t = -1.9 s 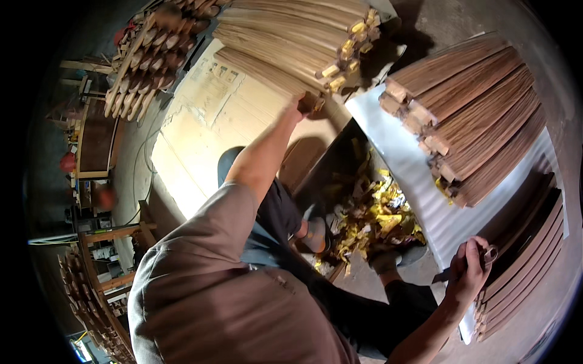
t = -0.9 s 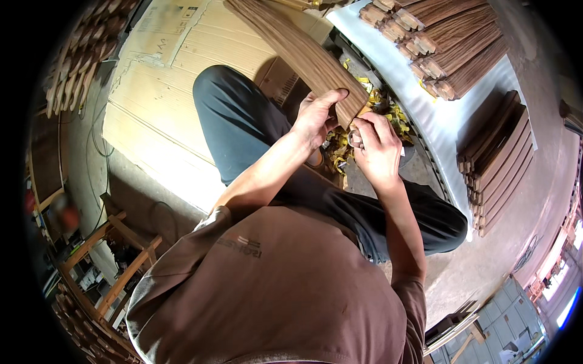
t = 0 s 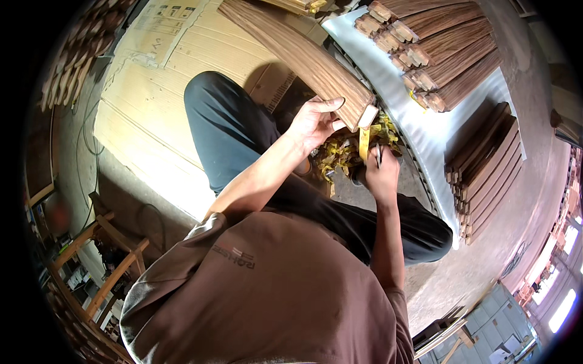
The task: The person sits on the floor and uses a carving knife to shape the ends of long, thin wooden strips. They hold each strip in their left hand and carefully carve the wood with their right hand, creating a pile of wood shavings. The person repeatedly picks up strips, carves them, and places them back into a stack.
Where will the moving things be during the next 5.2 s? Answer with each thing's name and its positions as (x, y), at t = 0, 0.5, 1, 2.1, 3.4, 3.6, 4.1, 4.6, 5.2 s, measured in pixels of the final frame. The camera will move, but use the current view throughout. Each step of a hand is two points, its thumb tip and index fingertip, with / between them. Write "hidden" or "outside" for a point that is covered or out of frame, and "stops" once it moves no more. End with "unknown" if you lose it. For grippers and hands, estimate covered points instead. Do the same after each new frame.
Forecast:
curved wooden slat: (301, 55) (300, 45) (292, 70) (320, 100) (324, 82) (327, 65) outside (326, 38) (299, 61)
metal utility knife: (378, 155) (443, 213) (395, 136) (366, 126) (435, 170) (379, 142) (449, 143) (457, 109) (406, 111)
yellow tape strip: (364, 144) (420, 160) (369, 97) hidden hidden hidden hidden hidden hidden
crumpled pale tape wad: hidden hidden hidden hidden (350, 130) (358, 117) hidden hidden hidden
yellow tape strip: hidden hidden hidden hidden hidden hidden hidden (438, 81) (383, 104)
left hand: (340, 98)/(345, 90) (339, 73)/(344, 74) (330, 129)/(348, 115) (321, 75)/(325, 74) (321, 44)/(324, 44) (329, 31)/(319, 20) (326, 8)/outside (270, 40)/(281, 8) (258, 55)/(261, 29)
right hand: (372, 153)/(374, 155) (423, 181)/(422, 182) (377, 131)/(381, 120) (384, 121)/(373, 112) (397, 152)/(400, 147) (356, 139)/(376, 116) (439, 126)/(434, 124) (433, 92)/(442, 86) (382, 100)/(387, 104)

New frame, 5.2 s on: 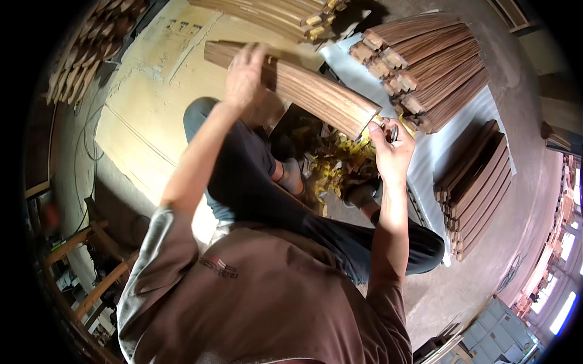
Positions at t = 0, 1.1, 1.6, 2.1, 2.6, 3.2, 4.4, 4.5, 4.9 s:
curved wooden slat: (296, 86) (283, 107) (275, 107) (275, 115) (270, 93) (256, 91) (279, 62) (269, 49) outside
metal utility knife: (393, 133) (379, 158) (365, 171) (366, 165) (387, 172) (387, 158) (394, 146) (402, 147) (398, 206)
yellow tape strip: (372, 127) (351, 160) (345, 158) (348, 165) hidden hidden hidden hidden hidden
left hand: (259, 79)/(263, 55) (306, 129)/(317, 119) (267, 114)/(309, 118) (286, 131)/(308, 106) (303, 98)/(320, 98) (320, 111)/(322, 117) (282, 63)/(274, 56) (264, 41)/(256, 39) (394, 11)/outside
right hand: (371, 123)/(375, 127) (367, 146)/(364, 152) (352, 156)/(357, 159) (355, 158)/(355, 163) (375, 161)/(380, 152) (378, 148)/(371, 155) (384, 146)/(379, 149) (394, 149)/(390, 145) (390, 194)/(417, 181)

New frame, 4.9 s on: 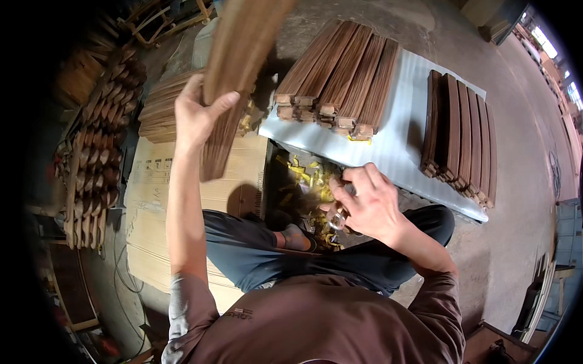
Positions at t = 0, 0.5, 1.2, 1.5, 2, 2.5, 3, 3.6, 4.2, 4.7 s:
curved wooden slat: (232, 77) (266, 109) (299, 79) (325, 65) (354, 111) (356, 106) (361, 88) (370, 88) (375, 84) (375, 84)
metal utility knife: (339, 209) (409, 166) (360, 174) (370, 173) (364, 185) (360, 156) (349, 144) (357, 119) (372, 142) (370, 139)
left hand: (236, 96)/(221, 78) (262, 114)/(277, 101) (305, 73)/(324, 77) (323, 61)/(328, 34) (345, 202)/(344, 192) (342, 169)/(341, 166) (325, 146)/(327, 146) (173, 232)/(170, 234) (195, 254)/(192, 256) (221, 266)/(220, 264)
right hand: (331, 205)/(335, 181) (400, 156)/(400, 132) (342, 166)/(361, 169) (357, 165)/(370, 172) (355, 169)/(363, 182) (352, 145)/(358, 154) (342, 139)/(351, 137) (350, 113)/(363, 105) (359, 145)/(372, 136) (359, 138)/(370, 131)

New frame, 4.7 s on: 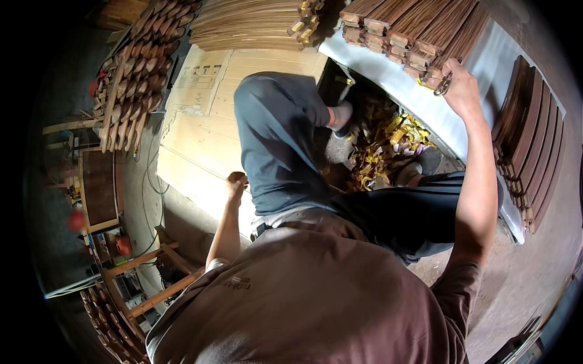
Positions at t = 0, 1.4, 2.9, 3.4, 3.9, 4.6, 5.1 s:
curved wooden slat: hidden (242, 33) (238, 36) (228, 40) (272, 30) (283, 29) (316, 32)
metal utility knife: (444, 84) (447, 66) (430, 70) (420, 69) (391, 86) (353, 76) (373, 96)
yellow tape strip: hidden hidden (291, 39) (271, 56) (326, 78) (331, 67) (354, 75)
left hand: (244, 176)/(245, 174) (286, 30)/(288, 35) (272, 37)/(274, 41) (252, 44)/(259, 44) (299, 48)/(309, 42) (293, 33)/(321, 31) (328, 33)/(345, 40)
right hand: (431, 78)/(446, 75) (427, 65)/(433, 67) (417, 79)/(418, 69) (402, 73)/(408, 68) (365, 85)/(369, 75) (335, 72)/(335, 57) (352, 80)/(364, 76)

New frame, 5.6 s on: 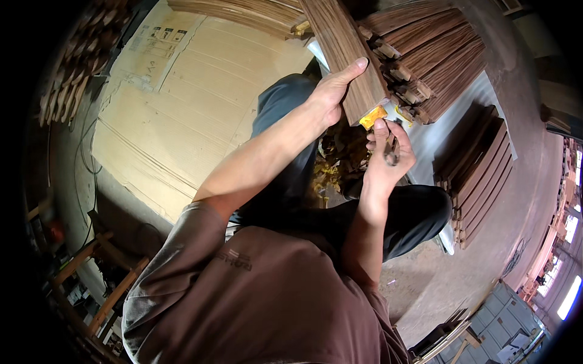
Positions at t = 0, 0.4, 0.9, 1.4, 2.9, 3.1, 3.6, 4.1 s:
metal utility knife: (392, 147) (399, 143) (398, 144) (375, 132) (385, 191) (400, 189) (388, 151) (364, 159)
yellow tape strip: (373, 117) (374, 120) (370, 119) (372, 118) (359, 145) (366, 146) (366, 127) (370, 123)
left hand: (364, 59)/(370, 67) (371, 73)/(368, 69) (368, 73)/(363, 71) (365, 75)/(357, 69) (344, 43)/(359, 58) stops
right hand: (379, 121)/(382, 121) (386, 120)/(387, 120) (382, 122)/(384, 119) (359, 125)/(364, 123) (361, 187)/(371, 184) (377, 181)/(385, 178) (369, 138)/(385, 119) (352, 134)/(369, 132)

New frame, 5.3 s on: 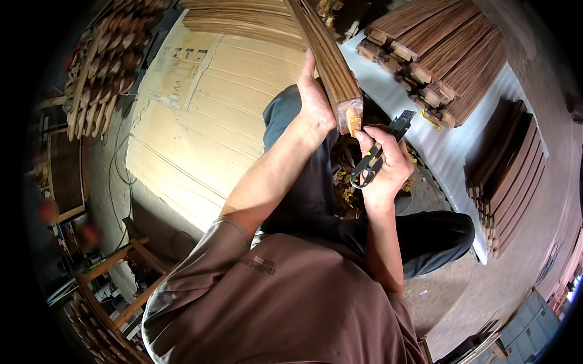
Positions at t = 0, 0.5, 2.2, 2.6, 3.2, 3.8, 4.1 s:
curved wooden slat: (326, 50) (327, 49) (331, 55) (333, 55) (331, 54) (308, 58) (293, 51)
metal utility knife: (381, 150) (376, 151) (387, 155) (390, 152) (378, 161) (395, 183) (382, 172)
yellow tape strip: (354, 122) (356, 121) (365, 130) (366, 130) (359, 134) (368, 136) (372, 136)
left hand: (305, 50)/(344, 67) (305, 50)/(346, 67) (311, 49)/(351, 61) (313, 49)/(352, 55) (310, 48)/(350, 60) (287, 54)/(331, 62) (313, 60)/(324, 60)
right hand: (359, 136)/(370, 128) (360, 134)/(366, 128) (371, 139)/(374, 133) (363, 138)/(376, 129) (360, 147)/(363, 145) (384, 173)/(389, 170) (364, 158)/(371, 145)

